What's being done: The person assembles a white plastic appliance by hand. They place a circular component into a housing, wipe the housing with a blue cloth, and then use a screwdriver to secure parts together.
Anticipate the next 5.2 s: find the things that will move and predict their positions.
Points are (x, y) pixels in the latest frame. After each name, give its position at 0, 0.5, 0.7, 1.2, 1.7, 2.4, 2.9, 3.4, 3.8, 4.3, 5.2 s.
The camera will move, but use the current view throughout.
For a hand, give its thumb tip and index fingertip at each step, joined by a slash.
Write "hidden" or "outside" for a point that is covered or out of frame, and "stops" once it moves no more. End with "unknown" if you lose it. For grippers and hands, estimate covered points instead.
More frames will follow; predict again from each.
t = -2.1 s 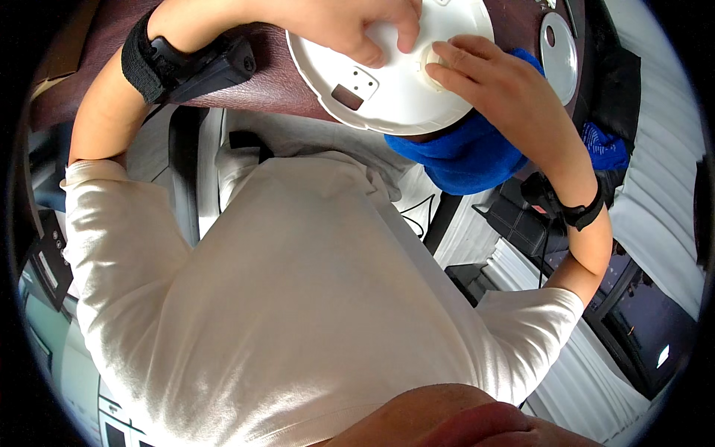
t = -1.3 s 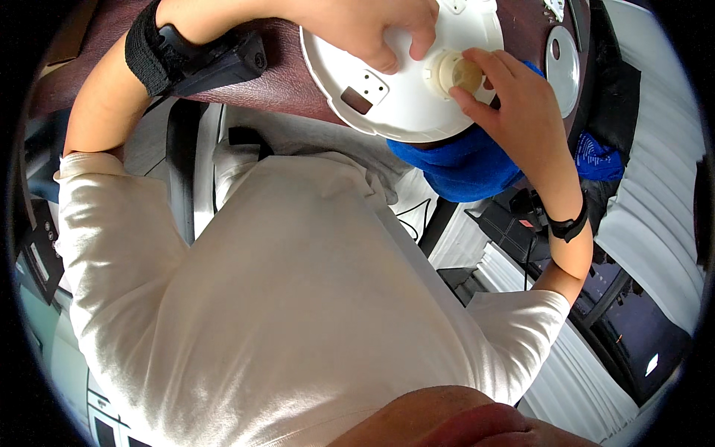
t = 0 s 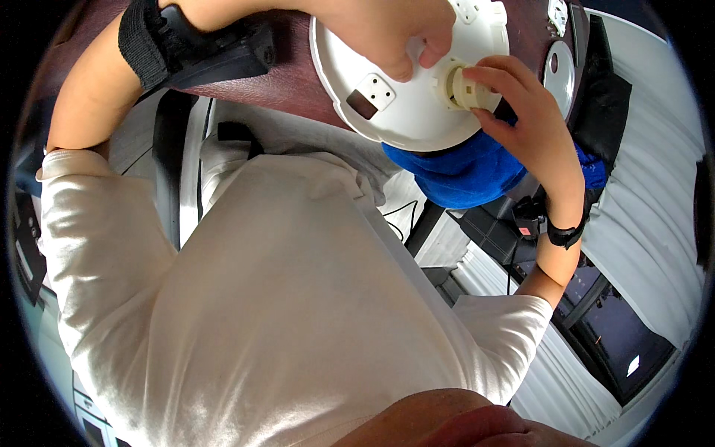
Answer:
left hand: (416, 67)/(417, 60) (422, 68)/(421, 59) (417, 62)/(409, 50) (413, 67)/(411, 58) (418, 58)/(421, 49) (424, 56)/(424, 53) (412, 60)/(411, 54) (414, 58)/(411, 55) (414, 50)/(409, 48) (409, 53)/(404, 50) (413, 57)/(408, 54)
right hand: (482, 111)/(468, 74) (476, 106)/(461, 72) (479, 104)/(459, 78) (473, 112)/(474, 67) (464, 100)/(468, 59) (486, 111)/(485, 67) (480, 107)/(476, 64) (476, 102)/(479, 62) (479, 100)/(476, 60) (478, 102)/(470, 62) (484, 103)/(483, 62)

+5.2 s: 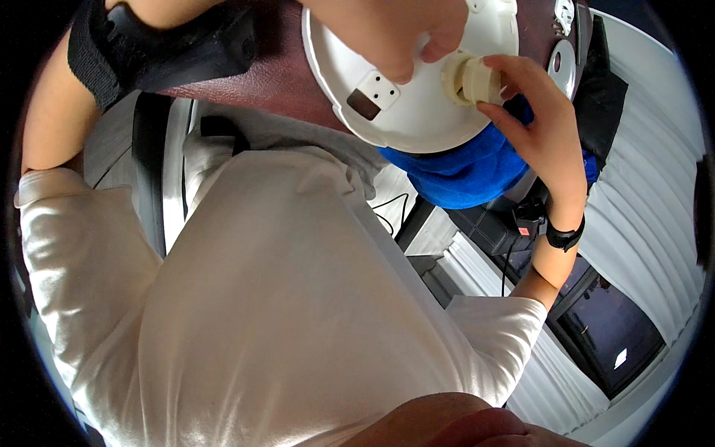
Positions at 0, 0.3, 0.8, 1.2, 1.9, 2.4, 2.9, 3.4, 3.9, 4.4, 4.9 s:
round white plastic lid: (410, 65) (417, 64) (415, 65) (418, 60) (426, 62) (433, 53) (409, 50) (412, 43) (407, 40) stops
cream round plastic valve: (481, 82) (480, 84) (477, 83) (480, 82) (476, 81) (475, 88) (450, 80) (454, 73) stops
left hand: (416, 63)/(407, 55) (423, 46)/(406, 45) (414, 61)/(406, 49) (417, 60)/(408, 52) (415, 58)/(413, 37) (421, 61)/(471, 49) (432, 78)/(467, 69) (431, 71)/(470, 66) (439, 78)/(467, 54) (434, 70)/(467, 68) (431, 72)/(468, 60)
right hand: (484, 106)/(486, 62) (483, 108)/(486, 66) (475, 107)/(480, 64) (484, 105)/(482, 63) (483, 103)/(471, 67) (491, 101)/(503, 86) (457, 81)/(444, 106) (454, 71)/(441, 89) (459, 73)/(441, 89) (460, 78)/(444, 92) (458, 72)/(443, 87)

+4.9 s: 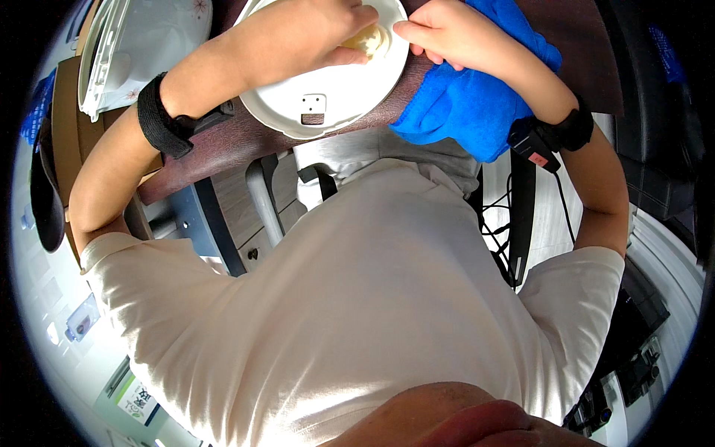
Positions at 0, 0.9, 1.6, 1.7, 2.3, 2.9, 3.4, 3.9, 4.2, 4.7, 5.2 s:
round white plastic lid: (321, 54) (318, 52) (321, 45) (321, 47) (324, 33) (327, 27) (329, 18) (312, 0) (305, 21) (314, 32) (305, 49)
cream round plastic valve: (364, 39) (368, 41) (366, 42) (366, 41) (353, 24) (358, 25) (358, 20) outside (339, 11) (368, 26) (365, 32)
left hand: (352, 54)/(373, 18) (364, 52)/(374, 17) (352, 54)/(382, 24) (352, 54)/(381, 24) (345, 46)/(369, 11) (353, 45)/(368, 10) (343, 39)/(372, 7) (325, 4)/outside (339, 27)/outside (347, 41)/(383, 18) (335, 54)/(372, 12)
right hand: (391, 29)/(415, 47) (392, 32)/(415, 48) (392, 38)/(415, 50) (391, 38)/(413, 49) (377, 19)/(413, 47) (389, 13)/(417, 44) (390, 12)/(406, 40) outside/(409, 35) outside/(409, 34) (391, 21)/(421, 48) (400, 24)/(428, 51)

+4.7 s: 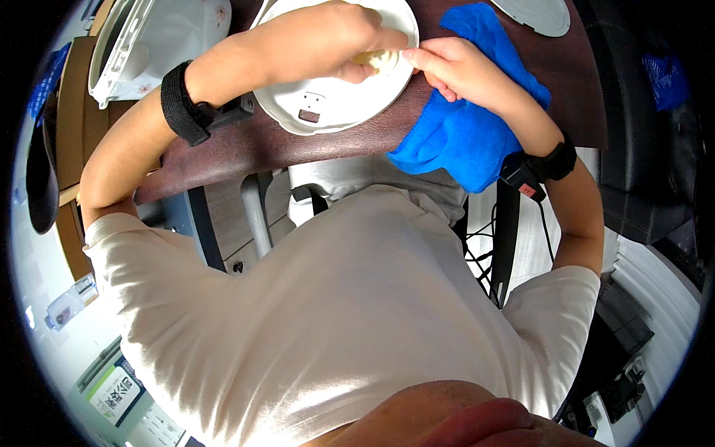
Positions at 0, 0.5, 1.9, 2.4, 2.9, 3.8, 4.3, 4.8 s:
round white plastic lid: (333, 58) (322, 73) (283, 97) stops
curved white plastic handle: (235, 68) (235, 68) (222, 15) outside (214, 19) (200, 58) (222, 48) (209, 32)
blue cloth: (463, 123) (463, 123) (475, 115) (430, 43) (298, 55) (306, 90) (297, 94) (318, 108)
left hand: (358, 69)/(393, 50) (346, 80)/(384, 44) outside/(245, 1) outside outside outside outside outside
right hand: (400, 54)/(424, 82) (407, 57)/(430, 84) (488, 45)/(494, 19) outside outside (296, 29)/(278, 17) (276, 21)/(270, 8) (293, 48)/(280, 41)

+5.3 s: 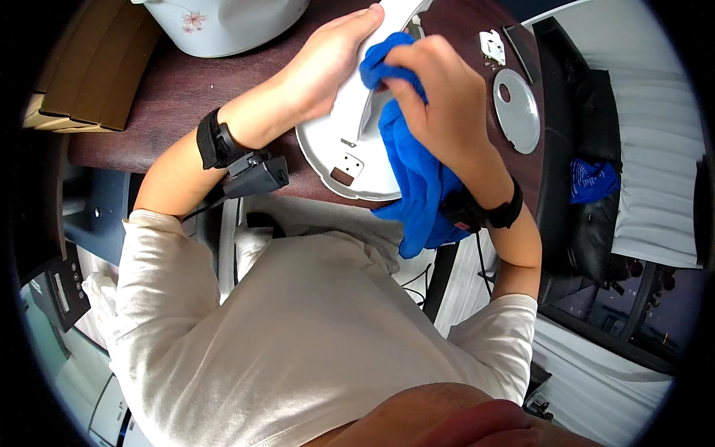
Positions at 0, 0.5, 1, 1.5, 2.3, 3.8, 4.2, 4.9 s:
curved white plastic handle: (374, 50) (383, 80) (374, 78) (371, 79) (392, 91) (422, 75) (561, 138) (565, 186)
blue cloth: (417, 162) (426, 149) (415, 170) (417, 163) (431, 161) (511, 205) (520, 210) (523, 260)
left hand: (373, 4)/(402, 32) (401, 24)/(411, 61) (394, 27)/(409, 57) (398, 37)/(392, 79) (418, 34)/(428, 80) (431, 57)/(421, 104) (562, 192)/(584, 143) (617, 208)/(622, 186)
right hand: (388, 79)/(392, 63) (412, 50)/(420, 35) (392, 81)/(400, 64) (395, 75)/(409, 64) (447, 71)/(457, 55) (597, 196)/(606, 170) (590, 195)/(601, 163) (599, 239)/(576, 200)

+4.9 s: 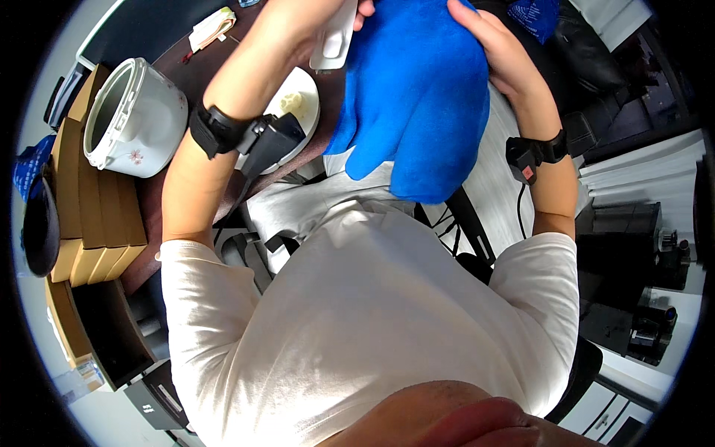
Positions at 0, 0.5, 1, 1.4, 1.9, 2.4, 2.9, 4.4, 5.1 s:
curved white plastic handle: (338, 22) (387, 27) (368, 14) (309, 47) (257, 65) (245, 66) (246, 58) (245, 59) (256, 55)
blue cloth: (416, 95) (421, 79) (393, 94) (383, 84) (308, 87) (307, 79) (306, 68) (278, 90) (316, 64)
left hand: outside (434, 42)/(415, 29) (411, 30)/(404, 17) (310, 13)/(330, 27) (207, 47)/(292, 50) (205, 52)/(276, 58) (204, 52)/(271, 56) (241, 66)/(257, 55) (251, 66)/(264, 79)
right hand: (443, 5)/(416, 13) outside (442, 27)/outside (378, 11)/outside (266, 67)/(266, 47) (261, 57)/(258, 42) (259, 16)/(262, 4) (245, 68)/(242, 49) outside

